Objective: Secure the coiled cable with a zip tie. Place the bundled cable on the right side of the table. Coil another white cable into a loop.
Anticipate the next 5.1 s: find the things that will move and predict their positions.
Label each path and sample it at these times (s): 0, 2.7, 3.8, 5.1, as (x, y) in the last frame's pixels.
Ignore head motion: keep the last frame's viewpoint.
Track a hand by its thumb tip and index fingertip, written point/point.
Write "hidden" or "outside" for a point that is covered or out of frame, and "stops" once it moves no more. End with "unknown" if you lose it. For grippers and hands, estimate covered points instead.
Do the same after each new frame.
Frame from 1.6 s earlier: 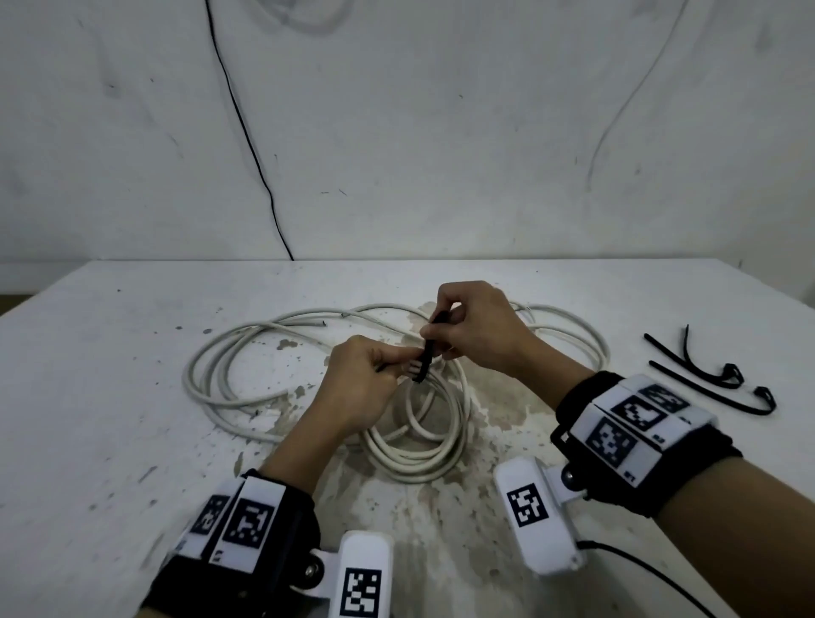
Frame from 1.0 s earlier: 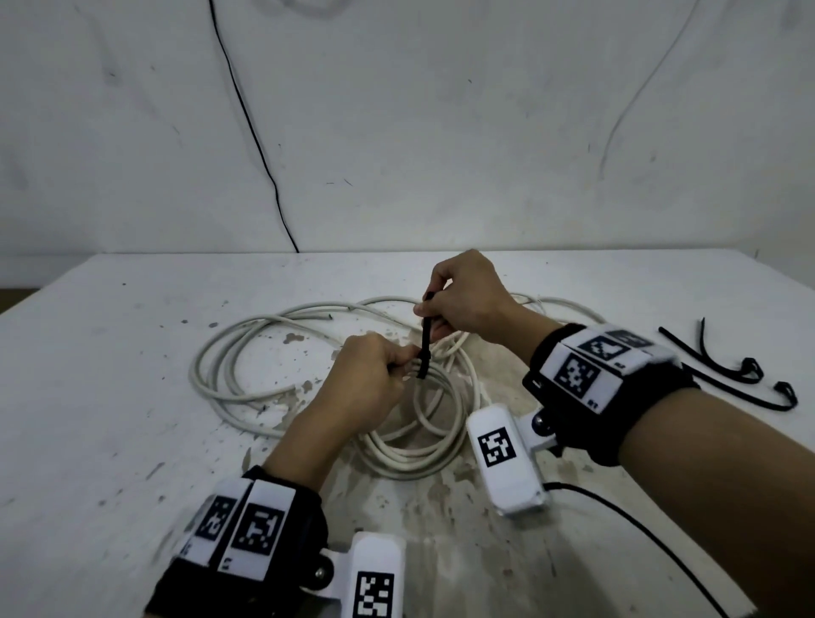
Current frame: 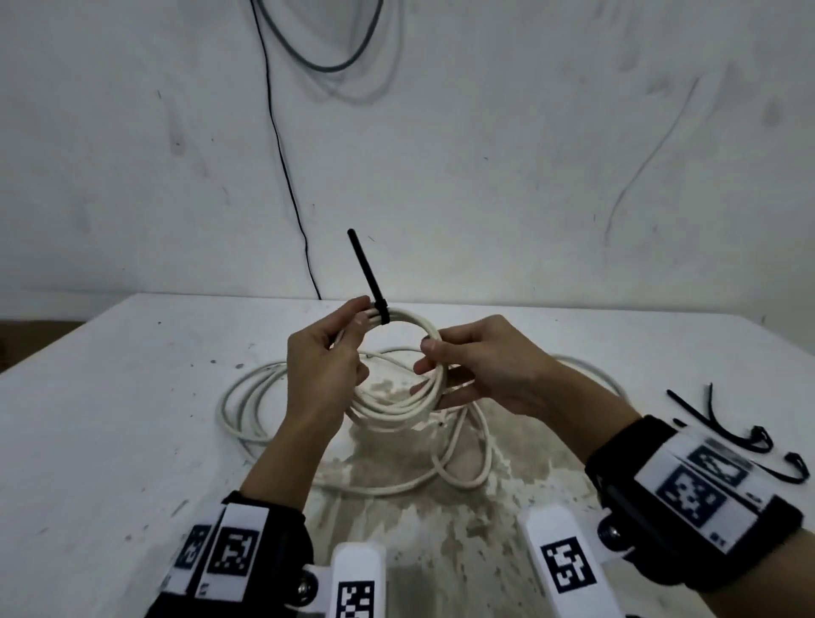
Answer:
white cable (first): (395, 370) (697, 317) stops
white cable (second): (439, 440) (439, 440) (243, 271) (293, 265)
black zip tie (first): (371, 279) (793, 301) stops

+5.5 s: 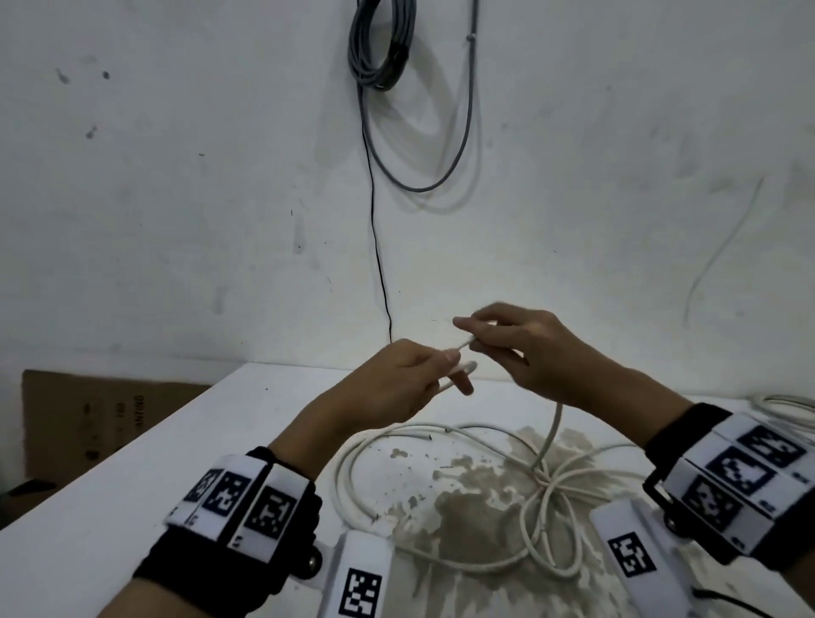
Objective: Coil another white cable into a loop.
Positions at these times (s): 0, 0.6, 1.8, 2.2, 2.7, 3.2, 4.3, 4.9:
white cable (second): (458, 363) (468, 355) (432, 335) (392, 306) (410, 305) (383, 322) (451, 362) (390, 333)
left hand: (458, 341)/(466, 388) (429, 323)/(454, 357) (388, 301)/(413, 292) (333, 281)/(357, 273) (467, 312)/(466, 299) (444, 325)/(425, 300) (424, 295)/(448, 334) (345, 273)/(369, 297)
right hand: (470, 341)/(452, 321) (493, 319)/(482, 309) (502, 346)/(479, 394) (464, 380)/(477, 411) (463, 380)/(458, 397) (498, 358)/(505, 365) (500, 344)/(502, 356) (480, 431)/(473, 418)

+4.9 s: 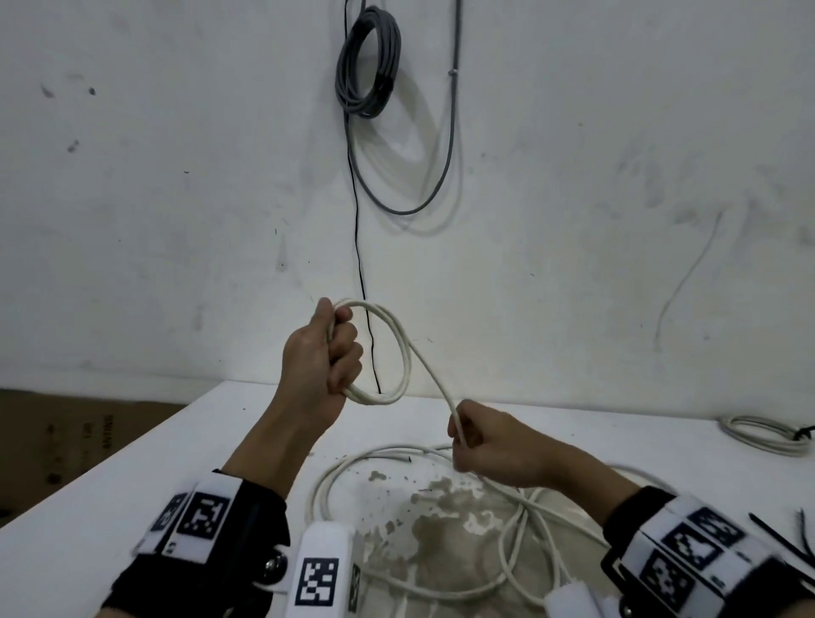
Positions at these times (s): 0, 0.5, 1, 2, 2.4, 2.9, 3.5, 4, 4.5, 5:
white cable (second): (372, 353) (302, 333) (352, 369) (354, 354) (378, 386) (469, 466) (475, 440) (492, 431) (492, 441) (516, 466)
left hand: (324, 295)/(347, 320) (323, 285)/(336, 279) (408, 364)/(389, 357) (359, 299)/(385, 324) (433, 363)/(421, 383) (462, 339)/(477, 411) (492, 350)/(485, 392) (468, 377)/(495, 397) (457, 377)/(491, 399) (501, 398)/(513, 372)
right hand: (456, 454)/(450, 441) (438, 440)/(409, 431) (485, 395)/(468, 394) (431, 473)/(433, 478) (445, 428)/(445, 423) (457, 381)/(440, 388) (500, 369)/(485, 370) (526, 384)/(496, 359) (510, 394)/(497, 381) (532, 416)/(539, 437)

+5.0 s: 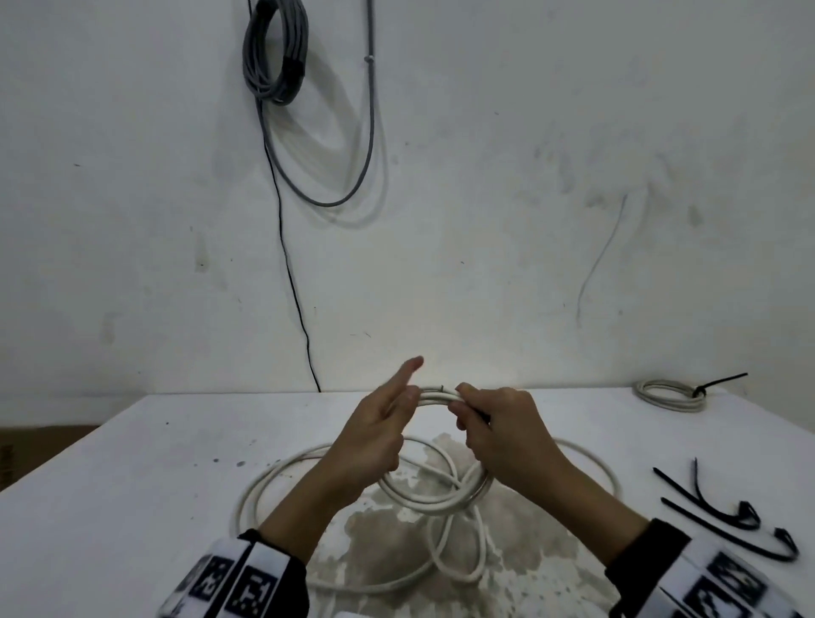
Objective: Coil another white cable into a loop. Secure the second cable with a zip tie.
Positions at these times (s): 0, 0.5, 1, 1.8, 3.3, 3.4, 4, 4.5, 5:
white cable (second): (436, 451) (538, 479) (591, 520) (534, 476) (513, 455) (508, 452) (487, 437) (488, 439) (495, 454)
black zip tie (second): (699, 502) (699, 502) (699, 502) (566, 417) (522, 394) (517, 390) (491, 387) (495, 391) (511, 410)
left hand: (417, 386)/(430, 358) (527, 417)/(540, 410) (583, 456)/(602, 454) (530, 419)/(547, 411) (490, 386)/(510, 383) (484, 386)/(500, 377) (464, 375)/(478, 364) (479, 379)/(497, 368) (494, 396)/(514, 385)
right hand: (451, 400)/(458, 420) (560, 415)/(546, 445) (722, 499)/(759, 512) (564, 383)/(563, 373) (509, 393)/(497, 369) (506, 389)/(490, 365) (490, 380)/(485, 406) (498, 380)/(500, 396) (503, 384)/(501, 386)

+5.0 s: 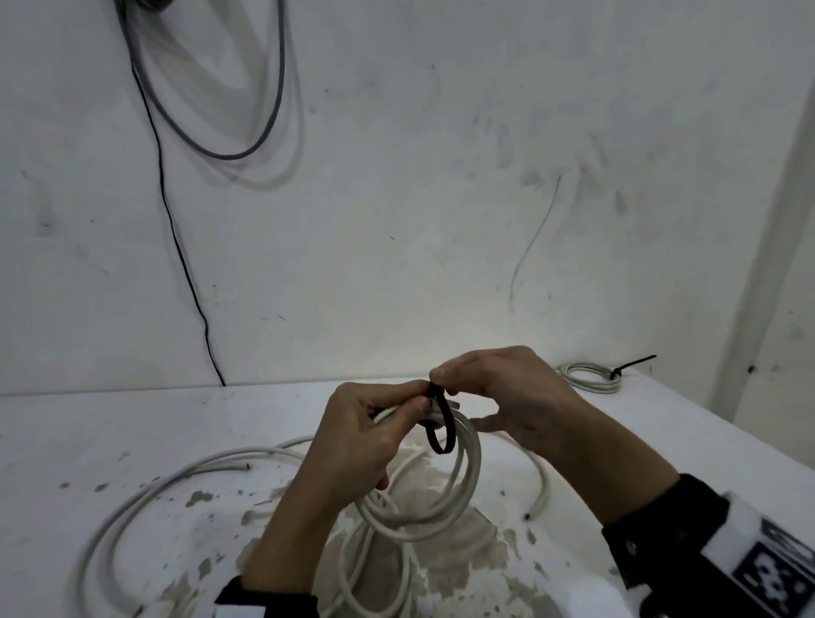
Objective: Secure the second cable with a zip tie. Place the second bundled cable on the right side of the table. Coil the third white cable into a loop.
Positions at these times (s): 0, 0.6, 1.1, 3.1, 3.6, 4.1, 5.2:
white cable (second): (420, 468) (426, 480) (422, 492) hidden hidden (581, 377) (581, 377)
white cable (third): (280, 510) (280, 510) (280, 510) (280, 510) (280, 510) hidden outside
black zip tie (second): (439, 418) (442, 381) (430, 377) hidden hidden (619, 369) hidden
left hand: (421, 396)/(444, 383) (422, 398)/(440, 374) (419, 408)/(444, 410) unknown
right hand: (432, 382)/(429, 384) (434, 353)/(432, 360) (415, 341)/(428, 346) unknown

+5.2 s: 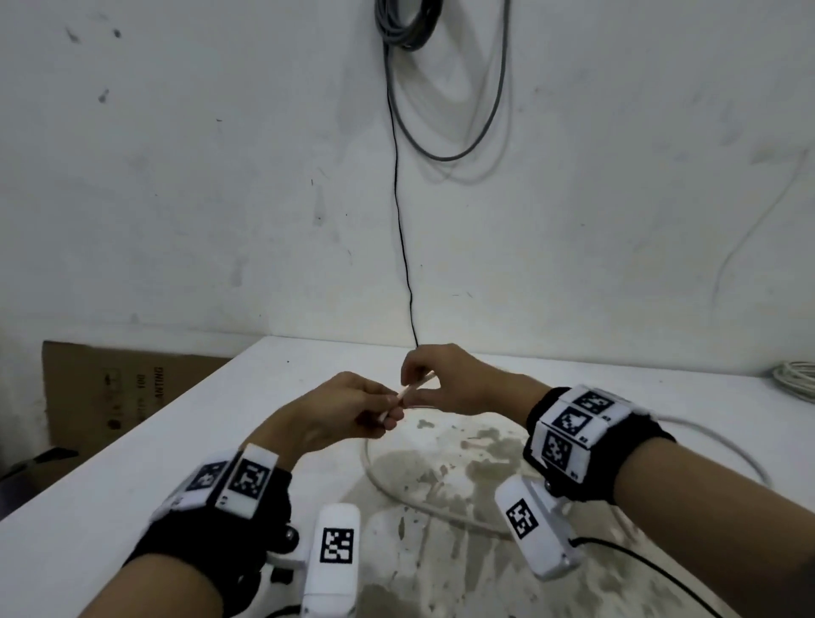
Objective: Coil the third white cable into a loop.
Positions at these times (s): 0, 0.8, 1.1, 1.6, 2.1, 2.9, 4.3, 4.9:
white cable (third): (420, 484) (478, 411) (454, 358) (485, 348) (460, 376) (441, 346) (479, 315) (426, 315)
left hand: (395, 399)/(407, 409) (364, 262)/(345, 254) (430, 292)/(454, 253) (446, 353)/(394, 374) (435, 327)/(407, 361) (445, 289)/(424, 315) (438, 274)/(431, 297) (400, 238)/(407, 244)
right hand: (399, 398)/(407, 388) (502, 428)/(496, 435) (508, 346)/(482, 355) (579, 297)/(590, 282) (521, 374)/(498, 326) (487, 313)/(481, 325) (521, 283)/(505, 309) (517, 377)/(504, 374)

